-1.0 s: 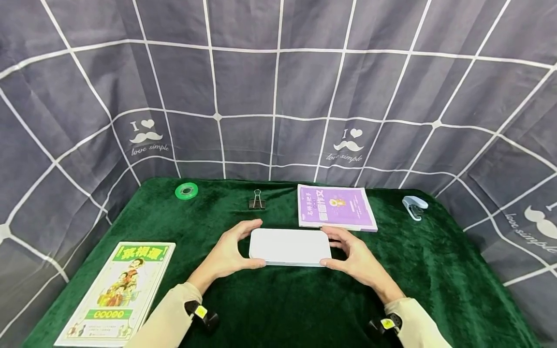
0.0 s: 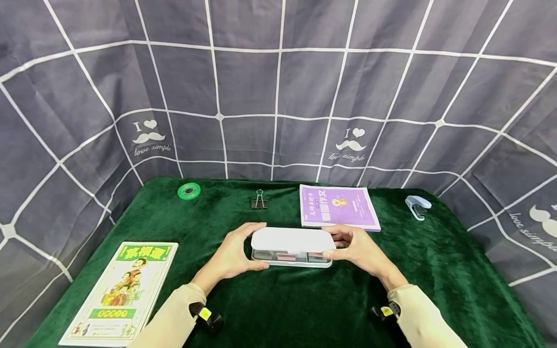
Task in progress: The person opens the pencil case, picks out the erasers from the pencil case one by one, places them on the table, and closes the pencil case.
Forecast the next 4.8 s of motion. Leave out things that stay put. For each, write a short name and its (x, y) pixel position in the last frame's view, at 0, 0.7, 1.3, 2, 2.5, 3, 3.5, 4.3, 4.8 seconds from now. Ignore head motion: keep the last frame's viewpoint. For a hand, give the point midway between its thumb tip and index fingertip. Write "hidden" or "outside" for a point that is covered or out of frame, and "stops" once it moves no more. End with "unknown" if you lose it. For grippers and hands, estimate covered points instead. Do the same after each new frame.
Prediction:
black eraser: hidden (319, 246) (319, 246) (319, 246) (319, 246) (373, 228) (397, 238) (396, 241) (396, 243)
right hand: (326, 242) (331, 221) (333, 219) (327, 235) (322, 246) (376, 227) (398, 239) (346, 228) (319, 244)

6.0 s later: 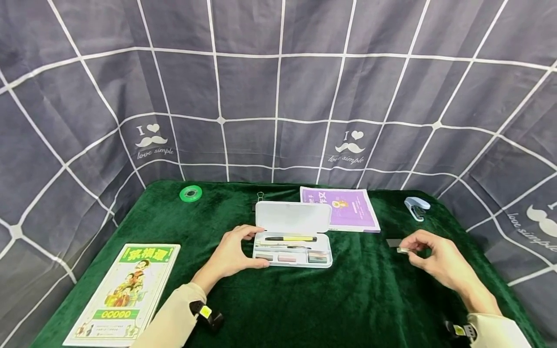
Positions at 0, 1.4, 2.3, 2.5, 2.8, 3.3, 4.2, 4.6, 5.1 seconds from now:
blue-gray eraser: (318, 259) (318, 259) (318, 259) (315, 258) (316, 258) (316, 256) (364, 237) (364, 245) (365, 245)
right hand: (406, 249) (357, 224) (315, 260) (314, 259) (314, 258) (317, 259) (365, 241) (362, 247) (333, 235)

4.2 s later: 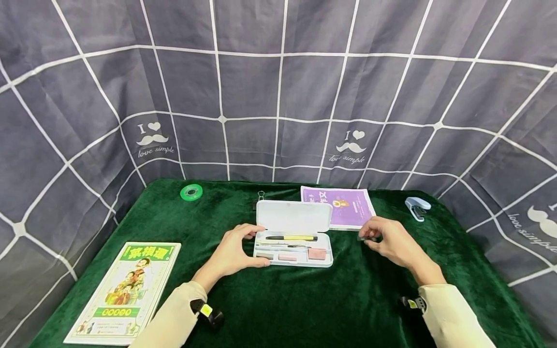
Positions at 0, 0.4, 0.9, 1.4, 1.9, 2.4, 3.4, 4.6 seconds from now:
salmon pink eraser: (317, 253) (317, 253) (317, 253) (316, 253) (318, 249) (355, 230) (371, 262) (373, 263)
right hand: (366, 241) (363, 246) (334, 235) (316, 255) (319, 253) (359, 233) (372, 268) (288, 257)

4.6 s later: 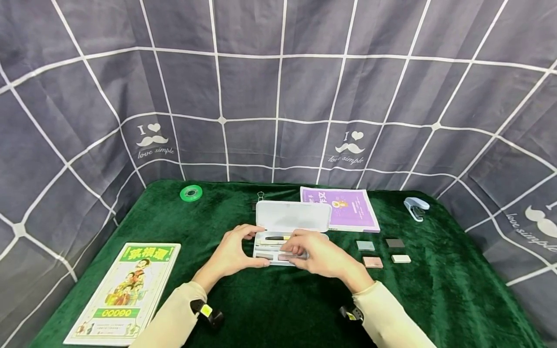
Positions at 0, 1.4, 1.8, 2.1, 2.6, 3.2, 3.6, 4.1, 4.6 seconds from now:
light pink eraser: (285, 257) (304, 241) (362, 230) (405, 248) (408, 278) (412, 282) stops
right hand: (288, 257) (303, 243) (362, 235) (404, 252) (411, 282) (389, 259) (338, 235) (292, 237) (285, 255)

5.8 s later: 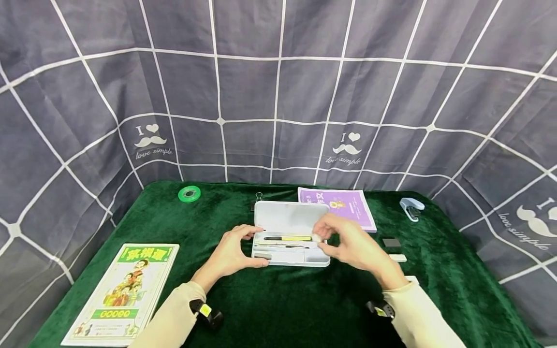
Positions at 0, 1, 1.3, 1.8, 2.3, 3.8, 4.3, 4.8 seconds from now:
white eraser: (318, 238) (415, 295) (418, 304) stops
gray eraser: hidden (262, 252) (262, 252) (262, 252) (262, 252) (272, 241) (325, 225) (371, 250)
right hand: (320, 242) (412, 298) (414, 305) (392, 274) (311, 228) (274, 244) (331, 229) (375, 253)

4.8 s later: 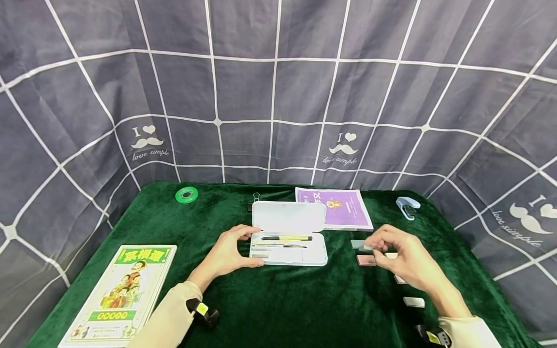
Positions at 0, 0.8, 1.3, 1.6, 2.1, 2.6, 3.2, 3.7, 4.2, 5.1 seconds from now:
gray eraser: (367, 248) (374, 278) stops
beige eraser: (259, 256) (259, 256) (259, 256) (259, 256) (259, 256) (259, 255) (261, 252) (278, 229) (326, 220) (376, 275)
right hand: (372, 251) (377, 283) (359, 253) (328, 238) (280, 233) (260, 251) (260, 255) (281, 233) (329, 223) (378, 278)

